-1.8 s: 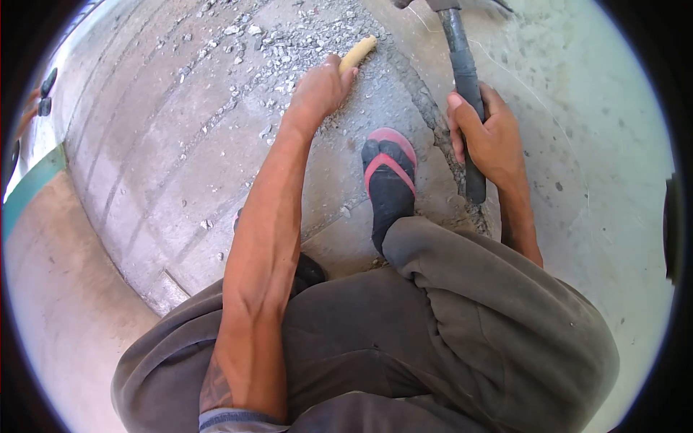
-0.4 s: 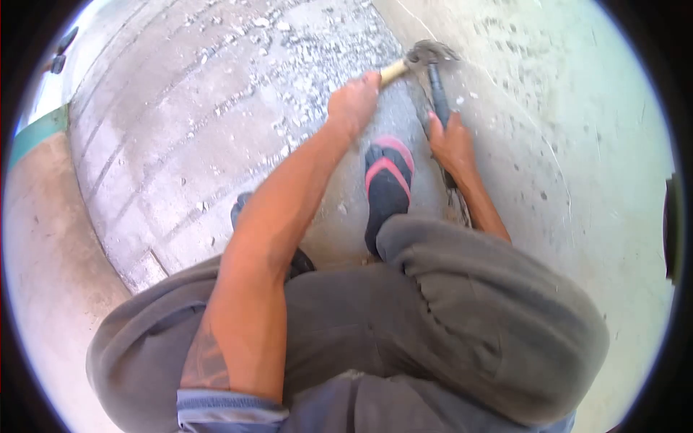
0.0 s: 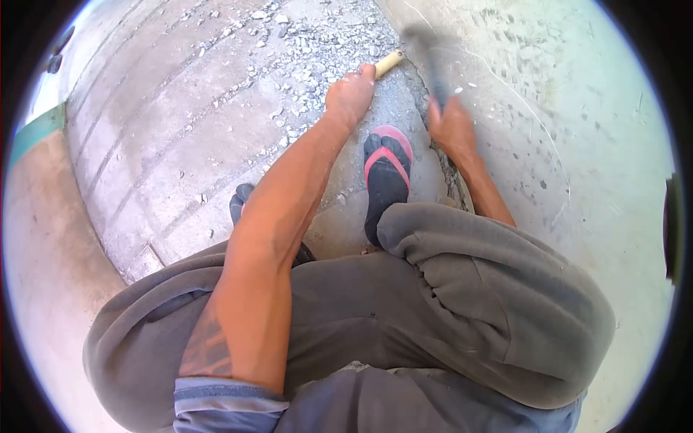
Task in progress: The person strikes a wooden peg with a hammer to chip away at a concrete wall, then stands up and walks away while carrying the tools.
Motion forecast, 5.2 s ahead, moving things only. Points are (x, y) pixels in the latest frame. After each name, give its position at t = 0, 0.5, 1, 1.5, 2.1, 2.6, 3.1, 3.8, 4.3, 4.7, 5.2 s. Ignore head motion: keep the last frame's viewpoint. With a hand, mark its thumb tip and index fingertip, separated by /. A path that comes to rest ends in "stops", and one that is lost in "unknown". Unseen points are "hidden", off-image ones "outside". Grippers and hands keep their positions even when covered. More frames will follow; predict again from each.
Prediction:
claw hammer with dark handle: (437, 84) (453, 89) (457, 46) (471, 39) (428, 70) (427, 69) (451, 36) hidden outside (423, 35) (430, 47)
pale yellow peg (chisel): (384, 65) (377, 38) (376, 54) (378, 55) (382, 55) (383, 58) (385, 43) (390, 41) (386, 42) (384, 45) (389, 41)
left hand: (369, 85)/(365, 80) (381, 55)/(366, 60) (370, 75)/(359, 72) (366, 76)/(361, 73) (370, 77)/(366, 72) (380, 76)/(366, 74) (375, 64)/(369, 59) (379, 57)/(377, 58) (380, 60)/(368, 54) (379, 63)/(366, 59) (376, 59)/(371, 55)
right hand: (433, 102)/(449, 105) (445, 108)/(451, 119) (436, 70)/(449, 70) (434, 57)/(450, 61) (428, 92)/(450, 95) (431, 86)/(450, 88) (447, 54)/(461, 65) outside outside (422, 52)/(448, 58) (430, 55)/(454, 63)

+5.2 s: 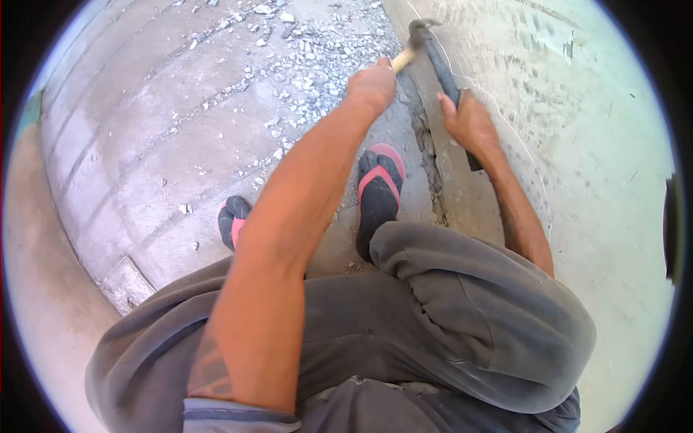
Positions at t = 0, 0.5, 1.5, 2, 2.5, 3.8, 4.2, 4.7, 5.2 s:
claw hammer with dark handle: (445, 78) (448, 80) (463, 100) (497, 80) (485, 68) (454, 92) (462, 94) (464, 88) (619, 80)
pale yellow peg (chisel): (401, 61) (401, 64) (397, 40) (398, 71) (398, 80) (402, 75) (406, 51) (389, 65) (387, 67)
left hand: (386, 78)/(379, 72) (388, 79)/(384, 73) (399, 58)/(379, 64) (397, 89)/(377, 82) (398, 104)/(381, 96) (393, 98)/(384, 89) (397, 67)/(382, 65) (383, 86)/(367, 78) (380, 89)/(367, 84)
right hand: (445, 87)/(464, 96) (447, 91)/(466, 101) (460, 120)/(463, 133) (482, 95)/(486, 104) (464, 83)/(483, 91) (444, 113)/(461, 120) (458, 112)/(465, 122) (452, 107)/(460, 110) (535, 69)/(522, 74)

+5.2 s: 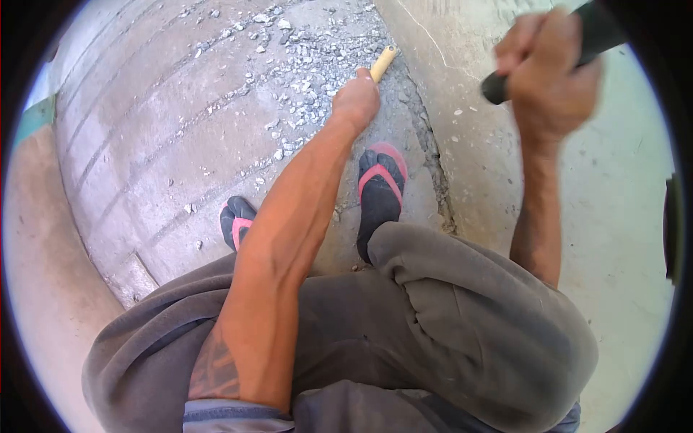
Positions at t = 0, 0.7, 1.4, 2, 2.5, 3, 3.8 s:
claw hammer with dark handle: (598, 26) (423, 83) (457, 69) (467, 69) (497, 44) (512, 49) (426, 83)
pale yellow peg (chisel): (381, 65) (385, 73) (364, 47) (377, 64) (386, 64) (389, 61) (384, 66)
left hand: (375, 87)/(363, 83) (380, 90)/(366, 87) (369, 65)/(351, 68) (372, 82)/(355, 81) (370, 81)/(368, 79) (372, 77)/(368, 73) (366, 73)/(361, 72)
right hand: (507, 31)/(499, 43) (423, 101)/(445, 102) (448, 87)/(452, 96) (456, 87)/(460, 97) (482, 46)/(481, 77) (491, 34)/(484, 61) (417, 88)/(435, 102)

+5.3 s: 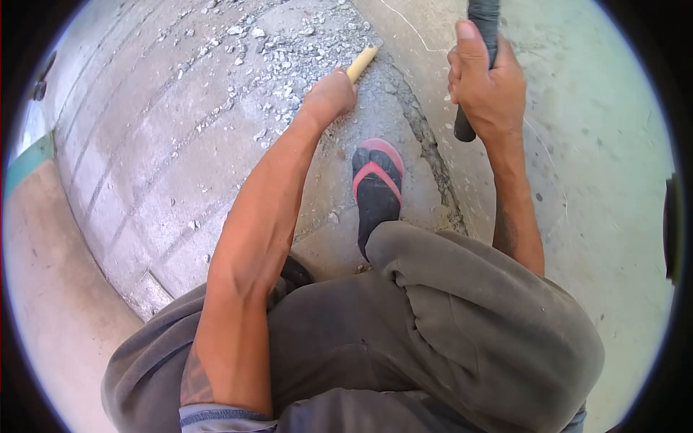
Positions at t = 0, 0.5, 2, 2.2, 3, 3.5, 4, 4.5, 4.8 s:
claw hammer with dark handle: (484, 19) (463, 1) outside outside (430, 30) (411, 14) (405, 7) (411, 0) (403, 25)
pale yellow peg (chisel): (360, 65) (358, 46) (364, 52) (364, 50) (354, 40) (361, 41) (366, 34) stops
left hand: (353, 86)/(339, 85) (357, 69)/(338, 68) (357, 77)/(351, 79) (358, 70)/(349, 75) (360, 58)/(344, 62) (358, 68)/(348, 64) (354, 66)/(354, 59) (352, 61)/(348, 63) (363, 43)/(345, 49)
right hand: (454, 29)/(459, 51) (448, 15)/(456, 38) (394, 2)/(431, 27) outside/(430, 5) (425, 44)/(441, 68) (407, 34)/(436, 41) (400, 22)/(428, 32) (401, 14)/(435, 25) (396, 38)/(424, 64)

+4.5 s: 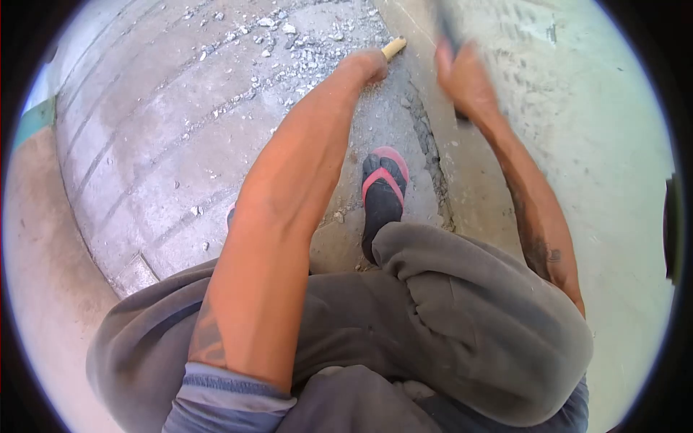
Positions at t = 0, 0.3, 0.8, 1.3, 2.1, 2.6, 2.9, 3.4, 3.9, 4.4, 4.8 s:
claw hammer with dark handle: (448, 30) (437, 51) (459, 9) (469, 3) (426, 50) (467, 61) (472, 72) (483, 58) (447, 64) (425, 95) (456, 79)
pale yellow peg (chisel): (392, 49) (393, 49) (384, 48) (386, 49) (388, 56) (393, 68) (405, 89) (378, 62) (384, 70) (379, 71) (384, 69)
left hand: (377, 72)/(372, 74) (391, 58)/(373, 60) (385, 56)/(370, 58) (381, 69)/(371, 68) (386, 75)/(376, 73) (401, 78)/(384, 83) (414, 107)/(394, 103) (376, 80)/(360, 78) (379, 90)/(368, 89) (375, 93)/(364, 91) (372, 85)/(367, 85)
right hand: (439, 42)/(462, 55) (430, 62)/(449, 88) (442, 8)/(461, 36) outside (423, 66)/(445, 88) (466, 77)/(472, 100) (471, 89)/(476, 112) (471, 78)/(475, 85) (441, 83)/(460, 90) (421, 116)/(438, 120) (434, 96)/(448, 102)

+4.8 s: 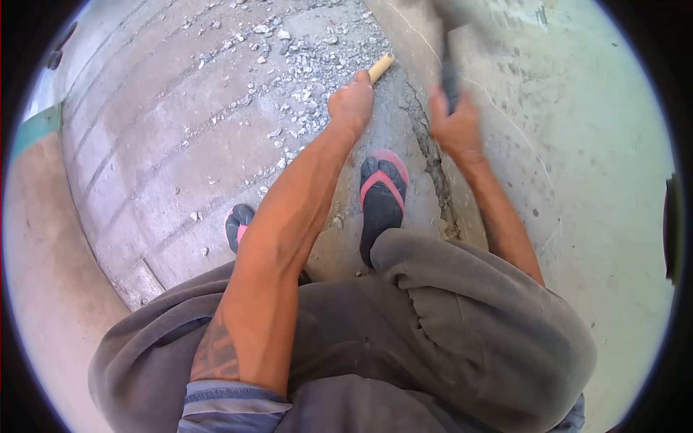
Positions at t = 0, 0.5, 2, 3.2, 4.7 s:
claw hammer with dark handle: (449, 74) (478, 47) (421, 75) (465, 14) (447, 80)
pale yellow peg (chisel): (378, 69) (376, 56) (377, 60) (378, 60) (374, 19)
left hand: (366, 87)/(362, 87) (371, 73)/(356, 68) (365, 73)/(363, 76) (368, 76)/(365, 75) (376, 31)/(368, 17)
right hand: (427, 92)/(443, 99) (460, 64)/(461, 85) (419, 88)/(441, 98) (430, 8)/(450, 37) (442, 96)/(447, 116)

